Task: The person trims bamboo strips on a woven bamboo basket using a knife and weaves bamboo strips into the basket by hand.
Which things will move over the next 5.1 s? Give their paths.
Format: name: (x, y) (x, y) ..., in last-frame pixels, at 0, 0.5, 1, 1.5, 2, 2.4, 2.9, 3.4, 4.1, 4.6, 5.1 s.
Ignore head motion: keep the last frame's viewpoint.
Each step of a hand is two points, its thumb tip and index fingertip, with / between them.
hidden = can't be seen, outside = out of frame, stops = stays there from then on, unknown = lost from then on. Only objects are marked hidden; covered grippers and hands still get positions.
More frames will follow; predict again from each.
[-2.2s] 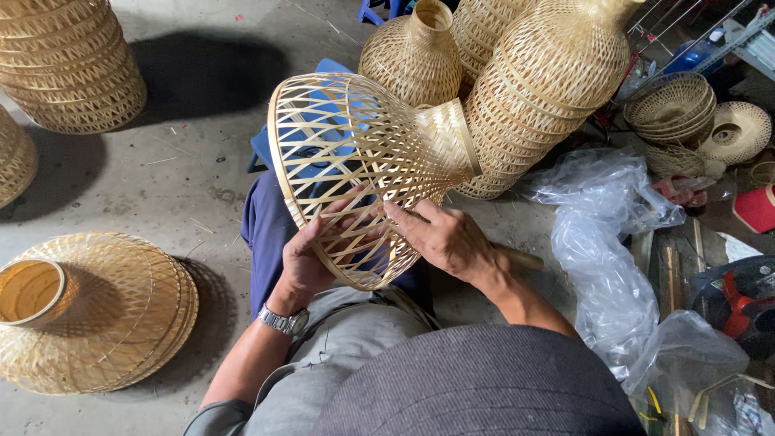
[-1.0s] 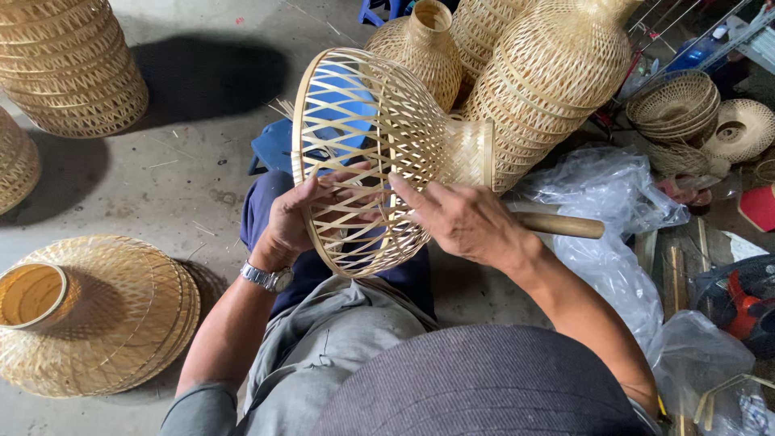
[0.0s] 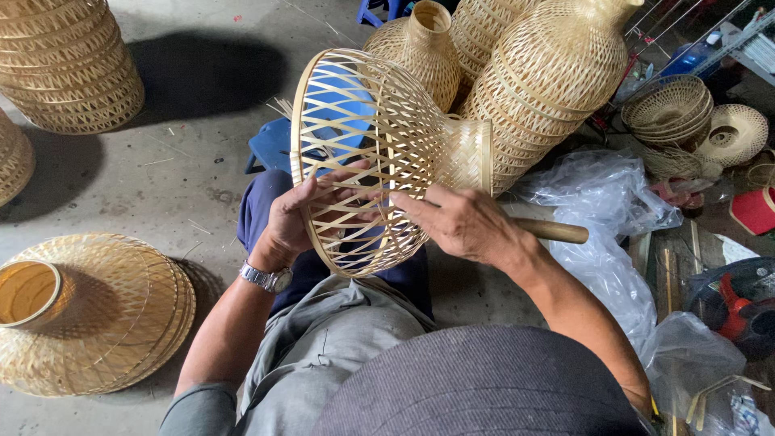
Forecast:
open-weave bamboo basket with narrow neck: (385, 157) (386, 162) (395, 139) (411, 111) (414, 114) (410, 109) (397, 113) (393, 117) (391, 126) (400, 135) (410, 158)
knife with wooden handle: (506, 224) (500, 155) (504, 142) (515, 134) (503, 163) (501, 188) (481, 215) (475, 220) (480, 222) (480, 232) (490, 229)
left hand: (310, 173)/(368, 164) (309, 173)/(366, 167) (300, 156)/(303, 133) (359, 192)/(335, 163) (365, 170)/(350, 167) (359, 185)/(340, 178) (354, 184)/(335, 178) (352, 187)/(336, 181) (308, 167)/(265, 135) (310, 164)/(300, 142) (293, 158)/(308, 141)
right hand: (416, 220)/(395, 193) (471, 147)/(498, 141) (469, 144)/(480, 137) (480, 128)/(495, 130) (469, 153)/(490, 159) (472, 166)/(488, 181) (460, 179)/(475, 186) (455, 186)/(470, 200) (456, 197)/(471, 201) (455, 212)/(476, 204) (464, 218)/(488, 209)

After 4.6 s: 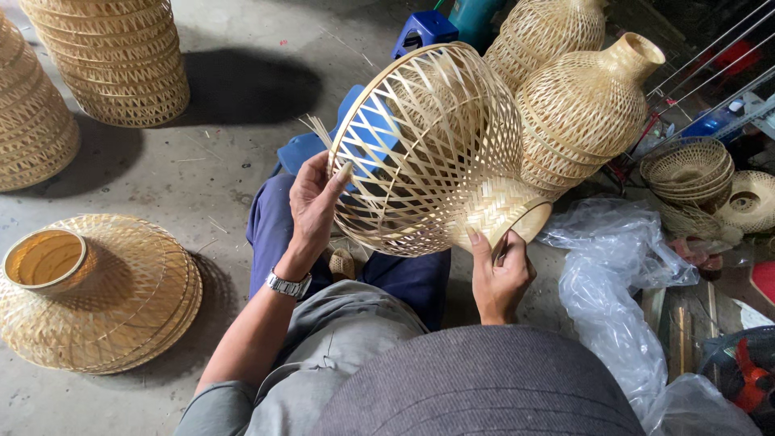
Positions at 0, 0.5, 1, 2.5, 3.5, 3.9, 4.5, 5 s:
open-weave bamboo basket with narrow neck: (431, 155) (438, 178) (431, 203) (435, 207) stops
knife with wooden handle: (498, 254) (508, 252) (510, 254) (434, 243) (439, 244) (433, 250) (439, 245) (436, 234)
left hand: (345, 173)/(337, 152) (330, 165)/(344, 153) (345, 186)/(359, 181) (352, 209)/(387, 192) (357, 199)/(396, 199) stops
right hand: (475, 233)/(496, 228) (484, 238)/(508, 233) (484, 243)/(502, 231) (416, 243)/(418, 221) (414, 246)/(418, 222) (409, 252)/(412, 227) (415, 245)/(417, 225) (416, 228)/(422, 231)

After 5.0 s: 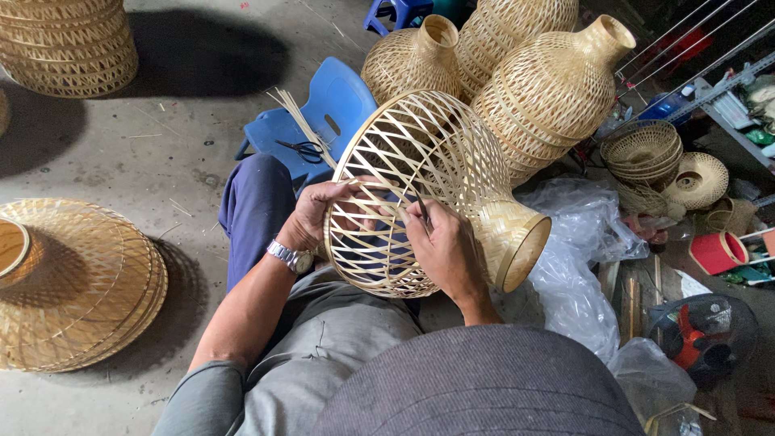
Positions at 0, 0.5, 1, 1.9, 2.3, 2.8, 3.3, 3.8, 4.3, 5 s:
knife with wooden handle: (426, 220) (425, 218) (425, 216) (477, 240) (480, 234) (490, 229) (499, 227) (499, 233) (483, 251) (478, 254)
left hand: (345, 182)/(384, 184) (347, 180)/(384, 182) (348, 180)/(384, 182) (354, 182)/(386, 181) (353, 184)/(385, 181) (354, 185)/(387, 180) (357, 188)/(392, 171) stops
right hand: (407, 214)/(412, 217) (408, 213)/(413, 215) (409, 211)/(414, 212) (406, 205)/(416, 209) (406, 207)/(412, 207) (409, 203)/(417, 206) (413, 214)/(421, 216) (415, 214)/(412, 210) (415, 230)/(416, 226) (419, 221)/(417, 219)

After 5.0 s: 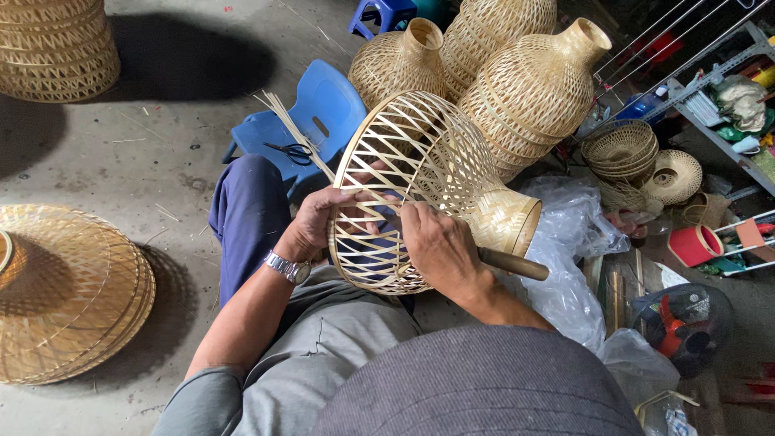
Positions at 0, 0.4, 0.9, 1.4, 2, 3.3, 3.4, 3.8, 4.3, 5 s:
open-weave bamboo basket with narrow neck: (424, 191) (424, 191) (422, 190) (423, 190) (421, 189) (421, 189) (421, 190) (421, 190) (420, 188) (408, 185)
knife with wooden handle: (472, 251) (472, 249) (466, 248) (467, 250) (476, 242) (428, 245) (425, 248) (470, 276) (466, 280) (498, 225)
left hand: (349, 194)/(382, 169) (346, 191)/(379, 176) (341, 190)/(374, 175) (343, 187)/(371, 174) (342, 189)/(374, 173) (341, 190)/(378, 169) (339, 191)/(383, 168) (337, 197)/(382, 174) (335, 194)/(377, 172) (314, 181)/(358, 165)
right hand: (413, 220)/(411, 218) (405, 226)/(413, 215) (411, 216)/(414, 209) (415, 216)/(418, 208) (411, 217)/(411, 215) (416, 236)/(410, 209) (415, 243)/(408, 209) (410, 241)/(406, 203) (412, 243)/(415, 204) (474, 215)/(488, 218)

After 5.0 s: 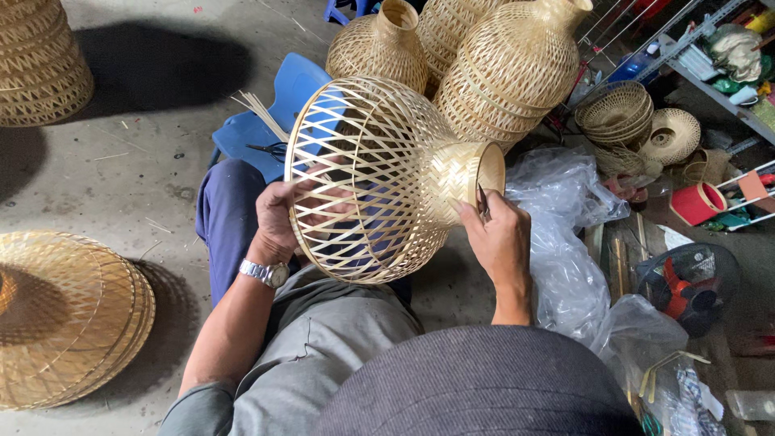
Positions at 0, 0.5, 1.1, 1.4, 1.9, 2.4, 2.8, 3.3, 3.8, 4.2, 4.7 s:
open-weave bamboo basket with narrow neck: (387, 178) (391, 180) (391, 181) (389, 181) (400, 162) (392, 140) (391, 141) (390, 138) (386, 144) (383, 144) (389, 154)
knife with wooden handle: (484, 211) (480, 230) (484, 240) (484, 240) (486, 226) (482, 229) (476, 235) (468, 239) (465, 243) (462, 243) (470, 245)
left hand: (291, 184)/(336, 163) (366, 218)/(370, 192) (381, 220)/(384, 200) (384, 219)/(387, 201) (278, 173)/(247, 144) (286, 173)/(297, 166) (290, 169)/(308, 166) (302, 168)/(306, 162) (295, 180)/(305, 164) (294, 179)/(301, 173) (301, 180)/(309, 156)
right hand: (458, 202)/(473, 204) (445, 200)/(462, 195) (441, 204)/(454, 194) (440, 204)/(453, 194) (454, 195)/(470, 190) (454, 203)/(471, 219) (461, 195)/(465, 196) (454, 206)/(459, 204) (451, 212)/(455, 216) (447, 213)/(452, 210) (458, 210)/(461, 214)

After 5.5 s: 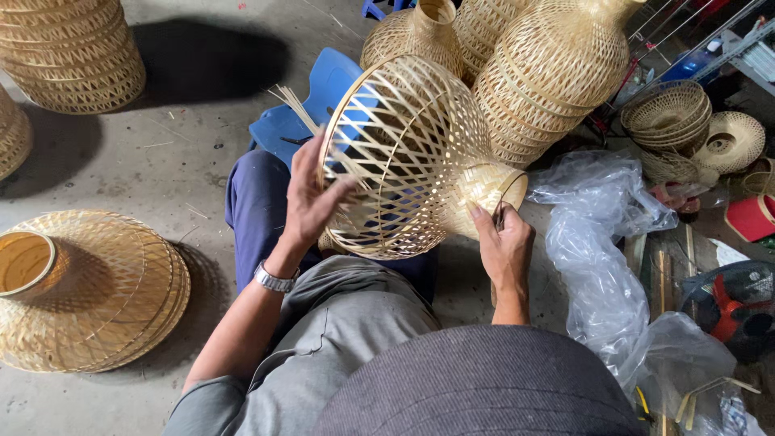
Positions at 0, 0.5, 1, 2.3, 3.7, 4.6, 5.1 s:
open-weave bamboo basket with narrow neck: (414, 162) (413, 161) (425, 140) (424, 142) (447, 171) (433, 172) (436, 177)
knife with wooden handle: (498, 225) (498, 225) (500, 235) (498, 244) (545, 231) (544, 233) (520, 274)
left hand: (354, 183)/(326, 132) (347, 171)/(312, 124) (322, 152)/(332, 154) (318, 143)/(325, 124) (379, 138)/(384, 133) (353, 142)/(361, 141) (344, 169)/(361, 173)
right hand: (473, 206)/(484, 225) (474, 202)/(481, 213) (481, 198)/(495, 225) (485, 205)/(494, 229) (449, 206)/(445, 163) (526, 184)/(538, 168) (518, 233)/(512, 243)

